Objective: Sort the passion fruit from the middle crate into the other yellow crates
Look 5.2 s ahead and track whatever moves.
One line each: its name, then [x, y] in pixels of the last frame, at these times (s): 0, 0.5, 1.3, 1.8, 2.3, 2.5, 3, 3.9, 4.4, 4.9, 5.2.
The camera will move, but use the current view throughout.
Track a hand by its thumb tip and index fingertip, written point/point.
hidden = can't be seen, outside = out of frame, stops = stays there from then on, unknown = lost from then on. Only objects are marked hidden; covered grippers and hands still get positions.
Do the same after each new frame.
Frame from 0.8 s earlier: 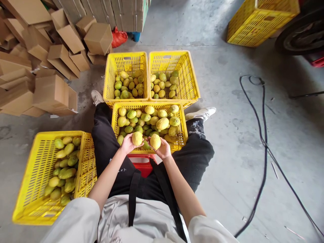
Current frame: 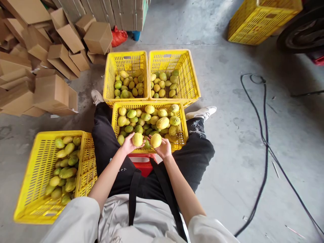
yellow passion fruit: [138, 140] [136, 140] [137, 139] [138, 137] [136, 139] [136, 138] [134, 140] [137, 140] [132, 135] stops
left hand: [134, 133]/[140, 134] [135, 132]/[140, 135] [137, 135]/[141, 134] [135, 133]/[140, 133] [133, 133]/[139, 133] [132, 132]/[139, 133] [134, 133]/[137, 133] [136, 132]/[138, 133] [130, 129]/[134, 129] stops

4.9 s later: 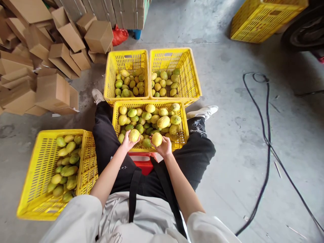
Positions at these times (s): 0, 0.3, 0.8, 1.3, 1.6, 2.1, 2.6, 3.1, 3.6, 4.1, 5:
left hand: [131, 130]/[136, 130] [132, 130]/[135, 128] [131, 130]/[139, 129] [136, 132]/[141, 133] [134, 131]/[140, 132] [134, 130]/[138, 130] [131, 130]/[136, 129] [135, 131]/[137, 131] [139, 135]/[140, 134] [131, 130]/[137, 130] [134, 131]/[138, 135]

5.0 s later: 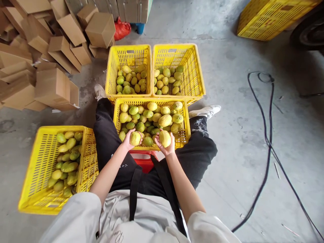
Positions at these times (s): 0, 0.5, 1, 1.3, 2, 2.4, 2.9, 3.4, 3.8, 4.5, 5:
yellow passion fruit: [135, 138] [134, 137] [133, 137] [135, 138] [131, 134] [132, 132] [134, 135] [134, 133] [132, 136] [133, 134] [137, 135]
yellow passion fruit: [165, 138] [162, 139] [162, 138] [161, 141] [162, 143] [160, 143] [160, 141] [164, 139] [158, 136] [160, 138] [158, 135]
left hand: [135, 129]/[139, 133] [134, 129]/[138, 132] [133, 128]/[137, 130] [134, 129]/[139, 132] [128, 127]/[135, 128] [127, 128]/[132, 125] [131, 126]/[136, 128] [129, 127]/[133, 126] [128, 127]/[134, 128] [129, 126]/[134, 127] [133, 129]/[140, 128]
right hand: [168, 132]/[163, 130] [165, 133]/[162, 132] [168, 132]/[162, 131] [166, 132]/[160, 132] [161, 134]/[157, 136] [162, 136]/[159, 135] [162, 133]/[158, 133] [169, 132]/[162, 129] [165, 133]/[160, 130] [168, 134]/[163, 133] [163, 133]/[160, 130]

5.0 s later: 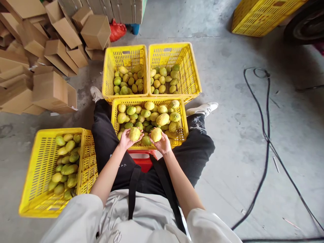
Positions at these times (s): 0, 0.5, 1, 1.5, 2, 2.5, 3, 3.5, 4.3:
yellow passion fruit: [135, 134] [131, 135] [132, 137] [127, 139] [133, 135] [132, 135] [130, 134] [130, 135] [134, 134]
yellow passion fruit: [156, 134] [155, 136] [163, 137] [157, 138] [155, 134] [157, 140] [160, 136] [156, 134] [156, 138]
left hand: [131, 129]/[137, 128] [128, 128]/[134, 128] [128, 130]/[134, 128] [123, 126]/[129, 129] [128, 130]/[134, 128] [129, 127]/[135, 128] [127, 126]/[132, 127] [127, 128]/[132, 129] [130, 128]/[133, 128]

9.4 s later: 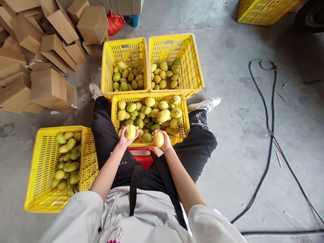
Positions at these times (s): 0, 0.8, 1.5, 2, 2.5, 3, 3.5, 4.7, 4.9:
yellow passion fruit: [158, 139] [161, 135] [163, 135] [156, 135] [156, 135] [160, 135] [159, 134] [136, 88] [126, 77]
right hand: [159, 131]/[157, 132] [164, 128]/[160, 128] [166, 129]/[164, 124] [160, 129]/[156, 128] [162, 129]/[155, 127] [164, 129]/[158, 128] [162, 130]/[157, 129] [144, 98]/[143, 95] [141, 120]/[141, 115]

